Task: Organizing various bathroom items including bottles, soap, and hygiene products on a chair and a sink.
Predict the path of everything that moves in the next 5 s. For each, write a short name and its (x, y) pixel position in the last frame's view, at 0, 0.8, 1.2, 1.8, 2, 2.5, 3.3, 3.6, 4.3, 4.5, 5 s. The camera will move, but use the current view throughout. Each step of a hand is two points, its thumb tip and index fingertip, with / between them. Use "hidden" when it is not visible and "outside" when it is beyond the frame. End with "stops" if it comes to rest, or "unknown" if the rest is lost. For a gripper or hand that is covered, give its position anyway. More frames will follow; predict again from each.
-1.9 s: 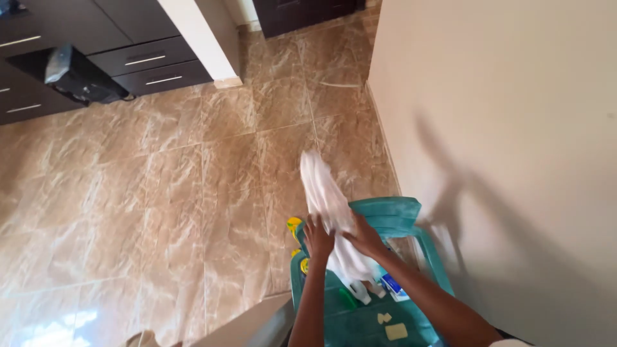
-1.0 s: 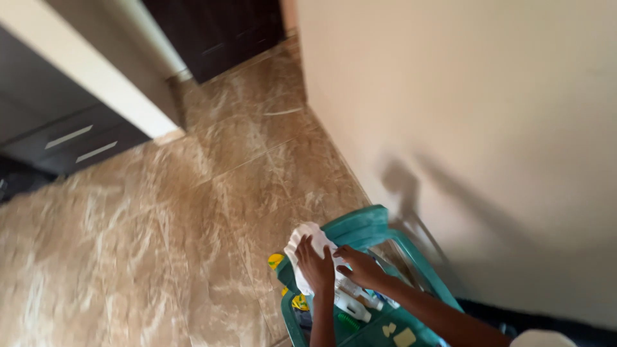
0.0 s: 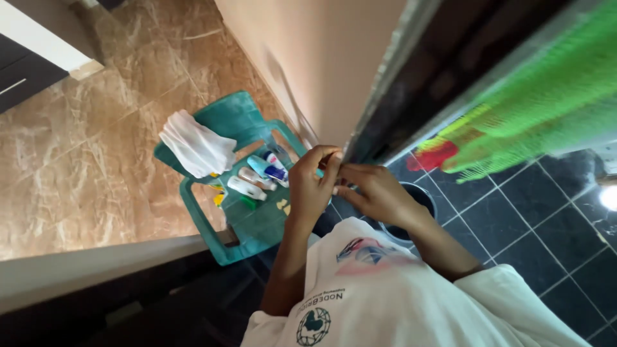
bunch of green, red and yellow bath nets: (525, 111) (525, 111) outside outside outside (615, 87) (465, 203) (345, 254) (239, 279) (259, 252) (303, 139)
left hand: (337, 154)/(336, 150) (565, 161)/(571, 136) unknown
right hand: (335, 193)/(334, 178) (566, 179)/(563, 165) outside unknown

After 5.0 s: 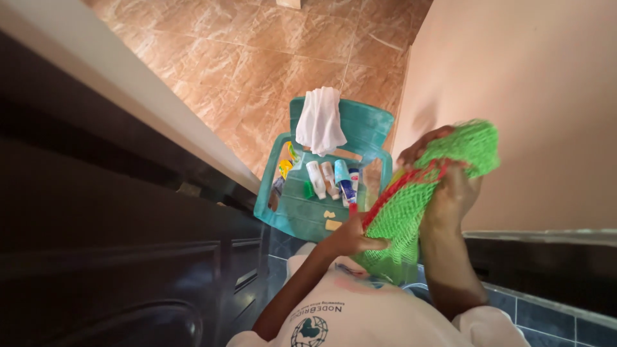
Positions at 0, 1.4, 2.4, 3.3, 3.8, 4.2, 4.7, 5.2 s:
bunch of green, red and yellow bath nets: (415, 198) (340, 119) (344, 110) (349, 114) (350, 112) (346, 108) (338, 121) (338, 121)
left hand: (386, 247)/(391, 228) (338, 103)/(336, 93) (351, 109)/(349, 95) (353, 111)/(356, 104) (355, 112)/(357, 106) (357, 128)/(361, 122) (370, 165)/(373, 162) (389, 302)/(396, 297)
right hand: (437, 159)/(435, 137) (341, 121)/(350, 115) (343, 123)/(353, 110) (358, 116)/(364, 111) (359, 122)/(363, 116) (360, 134)/(365, 127) (368, 171)/(375, 163) (387, 307)/(396, 303)

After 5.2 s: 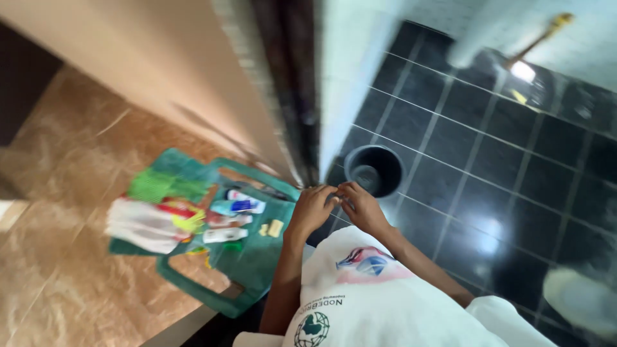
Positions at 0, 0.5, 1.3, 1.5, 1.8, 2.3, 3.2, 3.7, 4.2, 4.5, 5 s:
left hand: (336, 198)/(335, 190) (439, 201)/(441, 193) (565, 98)/(566, 95) (581, 80)/(580, 78) outside/(616, 34) outside outside outside outside outside outside
right hand: (340, 201)/(338, 192) (448, 203)/(451, 196) (572, 107)/(578, 100) (584, 93)/(587, 87) outside outside outside outside outside outside outside

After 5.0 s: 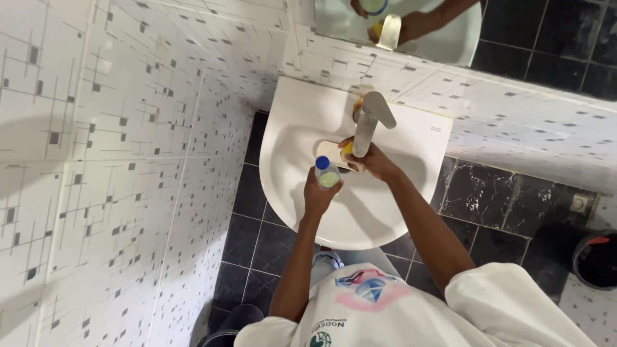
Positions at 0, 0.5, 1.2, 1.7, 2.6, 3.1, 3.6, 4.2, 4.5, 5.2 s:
yellow sponge: (348, 148) (383, 155) (362, 183) (360, 194) (360, 194) (360, 194) (360, 194) (360, 167) (351, 164) (345, 157)
clear plastic bottle of green soap: (327, 174) (336, 160) (326, 179) (333, 191) (360, 200) (364, 191) (354, 186) (316, 113) (316, 106) (314, 102)
blue bottle cap: (322, 163) (326, 146) (330, 163) (350, 179) (386, 191) (417, 154) (403, 135) stops
left hand: (344, 183)/(327, 167) (351, 166)/(335, 153) (340, 190)/(320, 171) (339, 204)/(325, 179) (356, 221)/(365, 191) (361, 213)/(364, 183) (358, 204)/(349, 174) (334, 122)/(310, 96) (331, 121)/(298, 93) (324, 145)/(320, 150)
right hand: (345, 160)/(341, 146) (374, 156)/(388, 136) (357, 185)/(368, 172) (359, 177)/(358, 170) (390, 204)/(383, 188) (414, 163)/(413, 149) (384, 166)/(386, 158) (360, 175)/(361, 162) (354, 171)/(356, 158) (347, 161)/(352, 155)

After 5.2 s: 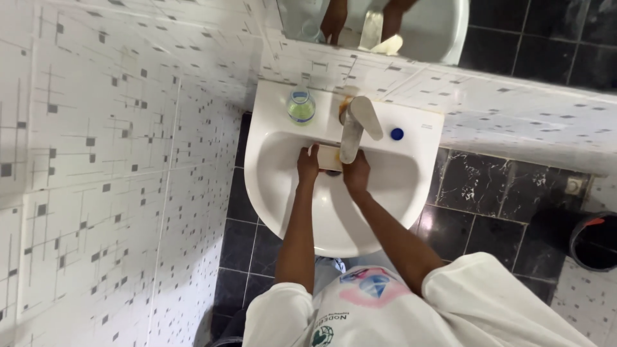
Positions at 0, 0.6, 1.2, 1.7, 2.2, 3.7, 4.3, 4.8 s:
yellow sponge: (339, 156) (341, 160) (343, 155) (347, 159) (346, 158) (352, 162) (352, 181) (359, 173)
cream oblong soap dish: (329, 157) (331, 155) (344, 180) (348, 184) (340, 178) (348, 186) (354, 190) (355, 196)
left hand: (316, 144)/(313, 150) (317, 152)/(335, 146) (328, 153)/(345, 149) (333, 153)/(345, 148) (329, 152)/(345, 150) (338, 151)/(359, 146) (345, 157)/(371, 157) (350, 162)/(371, 162)
right hand: (342, 160)/(346, 153) (340, 164)/(346, 156) (340, 160)/(345, 158) (343, 159)/(345, 150) (346, 160)/(348, 158) (352, 165)/(353, 153) (351, 183)/(354, 174) (355, 175)/(360, 172)

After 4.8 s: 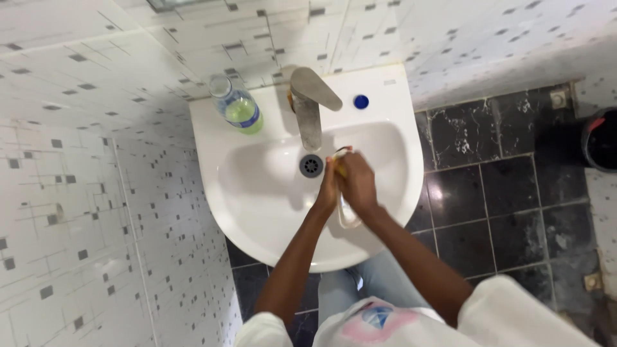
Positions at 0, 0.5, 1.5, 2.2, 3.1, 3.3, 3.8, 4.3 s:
yellow sponge: (339, 167) (339, 164) (336, 153) (371, 153) (343, 183) (348, 194) (350, 171) hidden
cream oblong soap dish: (346, 193) (345, 193) (335, 174) (342, 180) (330, 179) (327, 178) (328, 175) (337, 164)
left hand: (326, 159)/(350, 151) (323, 160)/(346, 148) (321, 158)/(331, 143) (327, 159)/(331, 140) (316, 154)/(320, 149) (305, 152)/(310, 147) (300, 158)/(298, 153) (304, 150)/(310, 153)
right hand: (336, 170)/(339, 164) (335, 167)/(343, 165) (341, 160)/(342, 158) (367, 154)/(371, 148) (342, 179)/(347, 178) (347, 189)/(351, 189) (349, 172)/(350, 161) (316, 170)/(311, 162)

